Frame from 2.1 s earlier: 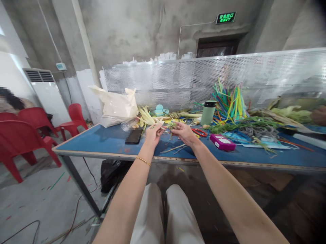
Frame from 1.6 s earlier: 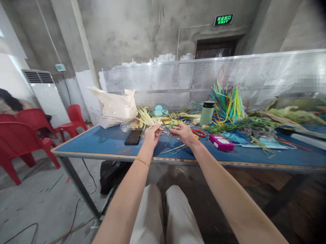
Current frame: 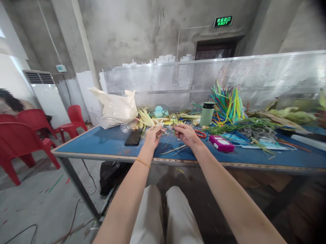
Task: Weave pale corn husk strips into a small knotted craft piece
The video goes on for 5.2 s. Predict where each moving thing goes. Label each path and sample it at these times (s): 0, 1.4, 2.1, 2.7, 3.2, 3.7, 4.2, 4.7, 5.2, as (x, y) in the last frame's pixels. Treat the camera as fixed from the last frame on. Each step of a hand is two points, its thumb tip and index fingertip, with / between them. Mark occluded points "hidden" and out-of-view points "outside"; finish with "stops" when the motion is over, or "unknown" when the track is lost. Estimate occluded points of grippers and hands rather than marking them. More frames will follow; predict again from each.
small green husk piece: (175, 127) (178, 126) (180, 127) (180, 125) (182, 124) (179, 126) stops
right hand: (173, 128)/(175, 129) (174, 127)/(179, 124) (179, 123)/(184, 124) (176, 124)/(181, 123) (175, 126)/(181, 124) (172, 130)/(176, 126) stops

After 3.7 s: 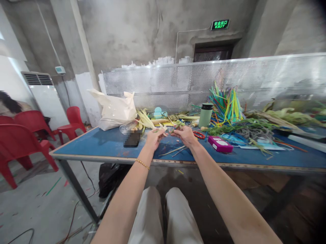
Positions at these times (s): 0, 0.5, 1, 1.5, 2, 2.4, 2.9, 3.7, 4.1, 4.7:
right hand: (171, 131)/(175, 127) (172, 132)/(175, 126) (173, 131)/(176, 126) (172, 130)/(175, 127) (168, 134)/(171, 133) (167, 136)/(170, 134) (170, 134)/(171, 133) (172, 134)/(171, 131) (173, 134)/(171, 131) (172, 132)/(174, 130)

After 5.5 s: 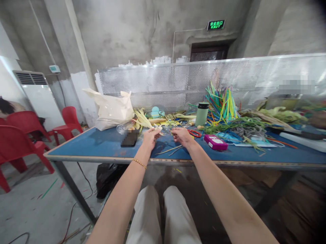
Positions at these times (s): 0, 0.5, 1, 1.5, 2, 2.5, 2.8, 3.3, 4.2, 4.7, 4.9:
pale corn husk knotted piece: (158, 129) (158, 129) (159, 129) (161, 131) (165, 131) (165, 131) (165, 131) (165, 133) (163, 131) (163, 133) (163, 134)
left hand: (163, 130)/(159, 129) (163, 130)/(159, 130) (164, 130)/(161, 130) (166, 133)/(162, 132) (166, 132)/(165, 133) stops
right hand: (169, 132)/(172, 131) (169, 129)/(172, 128) (176, 132)/(177, 133) (162, 134)/(166, 135) (161, 134)/(166, 132) (162, 135)/(167, 134) (162, 135)/(165, 134) (164, 134)/(169, 135) (164, 131)/(166, 131) stops

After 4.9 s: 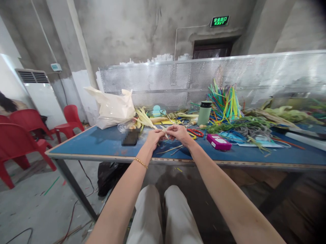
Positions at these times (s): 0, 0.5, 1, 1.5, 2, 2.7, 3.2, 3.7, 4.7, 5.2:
right hand: (165, 131)/(167, 132) (164, 131)/(169, 129) (170, 122)/(171, 127) (167, 130)/(166, 128) stops

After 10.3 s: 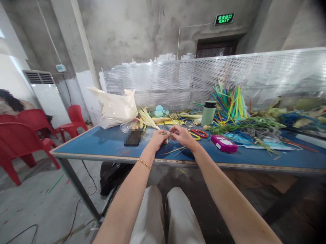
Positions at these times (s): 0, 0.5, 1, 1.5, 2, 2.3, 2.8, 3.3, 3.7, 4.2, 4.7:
left hand: (173, 136)/(169, 135) (171, 138)/(170, 137) (171, 139)/(172, 138) (174, 135)/(168, 138) (171, 131)/(167, 135) (172, 132)/(168, 135) (173, 134)/(169, 136) (172, 133)/(168, 136) (172, 132)/(168, 135) (167, 128)/(164, 130) (168, 129)/(164, 132)
right hand: (171, 135)/(171, 132) (169, 133)/(169, 134) (164, 131)/(166, 132) (165, 128)/(165, 130) (167, 128)/(169, 133) (168, 127)/(171, 132) (170, 126)/(173, 132) (167, 128)/(169, 132) (166, 130)/(168, 133) (163, 134)/(166, 139) (167, 136)/(169, 139)

